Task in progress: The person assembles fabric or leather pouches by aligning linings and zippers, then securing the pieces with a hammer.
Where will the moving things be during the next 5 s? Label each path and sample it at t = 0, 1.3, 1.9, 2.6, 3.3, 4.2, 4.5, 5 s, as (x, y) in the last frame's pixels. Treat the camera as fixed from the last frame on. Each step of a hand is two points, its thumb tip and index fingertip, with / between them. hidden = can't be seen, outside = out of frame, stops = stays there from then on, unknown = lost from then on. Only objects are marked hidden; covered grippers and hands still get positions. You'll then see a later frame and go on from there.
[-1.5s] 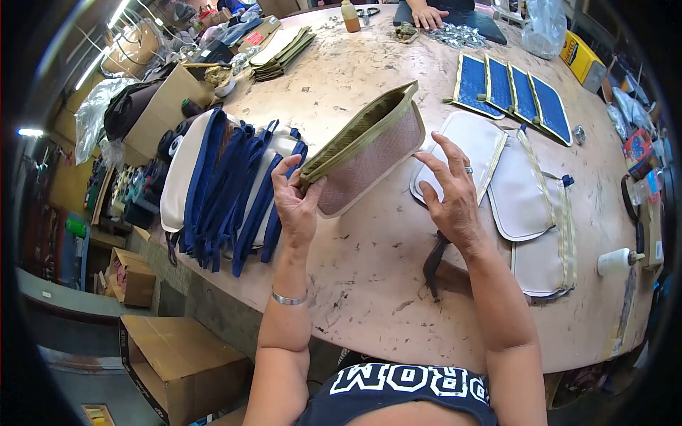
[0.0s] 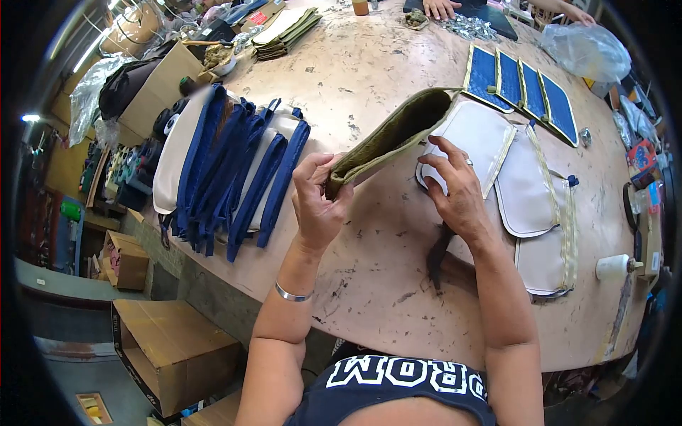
mauve pouch with olive zipper: (392, 138) (359, 144) (381, 130) (348, 79) (342, 60) (320, 67) stops
left hand: (353, 176)/(326, 153) (339, 176)/(315, 143) (355, 157)/(335, 123) (352, 125)/(347, 111) (343, 96)/(335, 90) (356, 90)/(343, 88) (356, 106)/(343, 94) (391, 144)/(393, 136)
right hand: (432, 183)/(424, 160) (429, 190)/(422, 172) (425, 194)/(418, 178) (426, 196)/(419, 181) (425, 199)/(417, 184) (425, 201)/(418, 188) (427, 199)/(421, 193) (484, 177)/(486, 166)

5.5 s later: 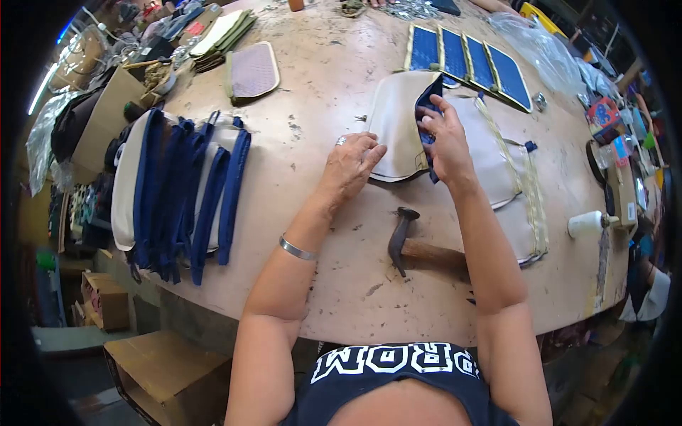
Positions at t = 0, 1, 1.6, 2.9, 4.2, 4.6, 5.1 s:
cream pouch with blue lining and zipper: (405, 126) (404, 139) (397, 139) (386, 164) (346, 179) (347, 179) (351, 178)
left hand: (383, 148)/(377, 142) (370, 153)/(364, 146) (371, 152)/(366, 142) (373, 207)/(372, 192) (353, 248)/(342, 229) (371, 265)/(358, 239) (367, 263)/(358, 243)
right hand: (423, 118)/(424, 100) (388, 168)/(384, 145) (388, 169)/(385, 150) (372, 204)/(365, 185) (379, 214)/(365, 209) (397, 219)/(380, 213) (401, 236)/(385, 227)

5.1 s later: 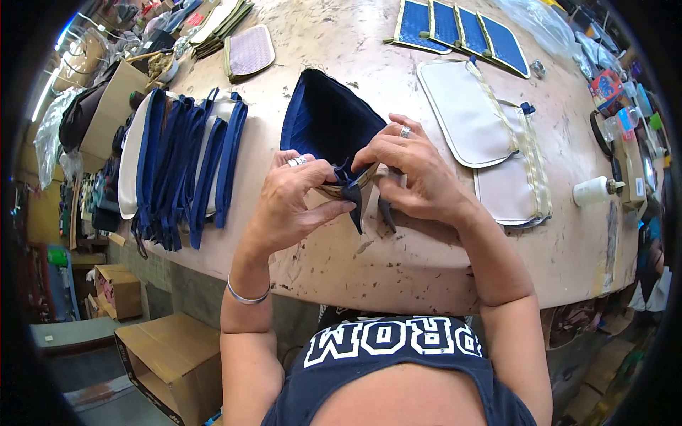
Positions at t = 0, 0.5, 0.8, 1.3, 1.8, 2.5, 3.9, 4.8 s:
cream pouch with blue lining and zipper: (332, 130) (331, 136) (317, 130) (341, 156) (356, 142) (340, 161) (342, 163) (350, 167)
left hand: (348, 210)/(337, 189) (341, 217)/(338, 191) (281, 155)/(280, 148) (322, 221)/(304, 175) (342, 218)/(333, 195) (354, 220)/(341, 191) (340, 204)/(338, 187) (341, 215)/(350, 213)
right hand: (380, 180)/(363, 170) (374, 209)/(370, 196) (411, 141)/(382, 111) (378, 163)/(368, 154) (408, 147)/(385, 139) (378, 195)/(370, 182) (380, 190)/(368, 176) (364, 201)/(367, 198)

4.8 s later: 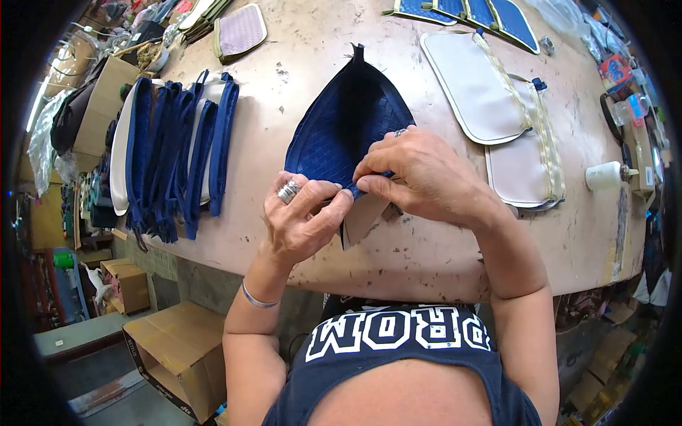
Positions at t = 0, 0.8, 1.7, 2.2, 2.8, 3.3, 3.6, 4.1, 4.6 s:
cream pouch with blue lining and zipper: (350, 144) (339, 151) (341, 152) (336, 154) (332, 159) (335, 163) (338, 169) stops
left hand: (341, 198)/(350, 196) (320, 196)/(322, 183) (325, 196)/(336, 188) (305, 196)/(311, 191) (325, 202)/(318, 191) (337, 199)/(330, 192) stops
right hand: (366, 182)/(370, 178) (362, 179)/(369, 174) (349, 190)/(352, 183) (357, 179)/(359, 176) (354, 187)/(355, 183) (352, 193)/(354, 189) (362, 180)/(367, 178) (361, 166)/(361, 171) (352, 174)/(354, 170)

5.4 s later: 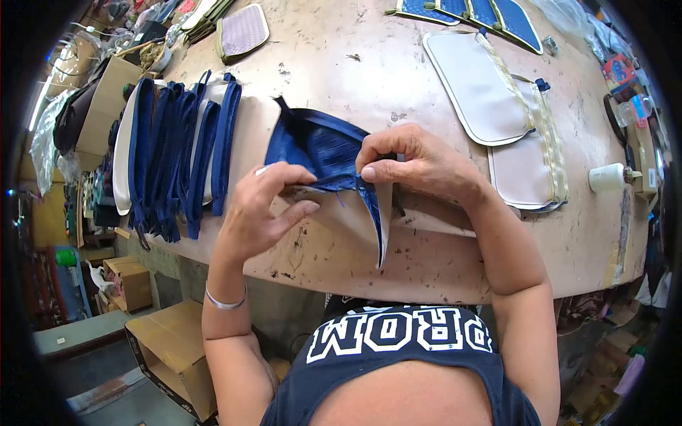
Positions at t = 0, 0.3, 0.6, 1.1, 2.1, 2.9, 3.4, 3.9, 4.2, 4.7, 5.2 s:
cream pouch with blue lining and zipper: (332, 170) (328, 183) (332, 187) (348, 258) (358, 251) (354, 250) (360, 253) stops
left hand: (311, 206)/(307, 176) (324, 204)/(326, 197) (325, 197)/(319, 178) (334, 238)/(334, 208) (339, 233)/(348, 227) (325, 230)/(332, 226) (333, 233)/(338, 228) (314, 235)/(317, 227) (315, 232)/(321, 229) (312, 234)/(311, 225) (308, 232)/(313, 229)
right hand: (364, 177)/(367, 176) (355, 195)/(360, 187) (355, 196)/(360, 184) (362, 211)/(363, 215) (388, 215)/(389, 213) (378, 216)/(380, 212) (367, 220)/(369, 217) (363, 222)/(365, 220) (351, 221)/(357, 215) (344, 225)/(345, 220) (336, 226)/(336, 217)

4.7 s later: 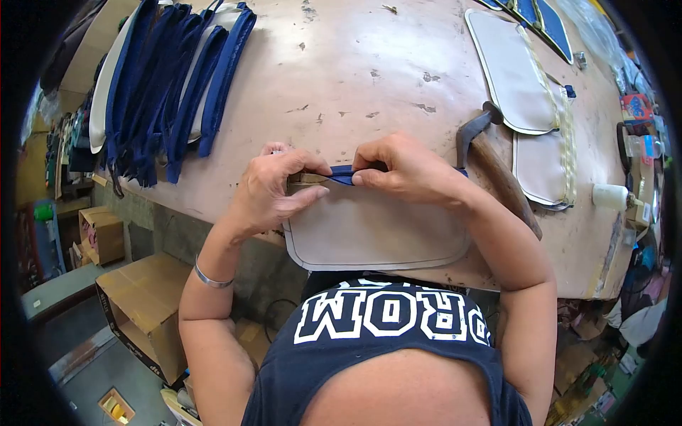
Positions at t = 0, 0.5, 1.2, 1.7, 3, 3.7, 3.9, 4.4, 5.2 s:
cream pouch with blue lining and zipper: (373, 215) (376, 216) (368, 213) (349, 199) (338, 204) (370, 157) (375, 159) (376, 164) (368, 163)
hammer with wooden handle: (492, 166) (492, 166) (492, 166) (438, 126) hidden hidden hidden hidden hidden
left hand: (319, 187)/(321, 176) (315, 185)/(323, 181) (307, 201)/(299, 192) (281, 194)/(274, 188) (281, 227)/(269, 116) (374, 217)/(360, 143) (373, 219)/(365, 150) (354, 216)/(351, 164) (352, 212)/(348, 185)
right hand: (359, 181)/(359, 176) (350, 182)/(349, 171) (457, 180)/(461, 158) (454, 168)/(449, 126) (380, 158)/(374, 144) (421, 186)/(410, 152) (404, 202)/(411, 168) (391, 201)/(401, 167) (387, 217)/(387, 177)

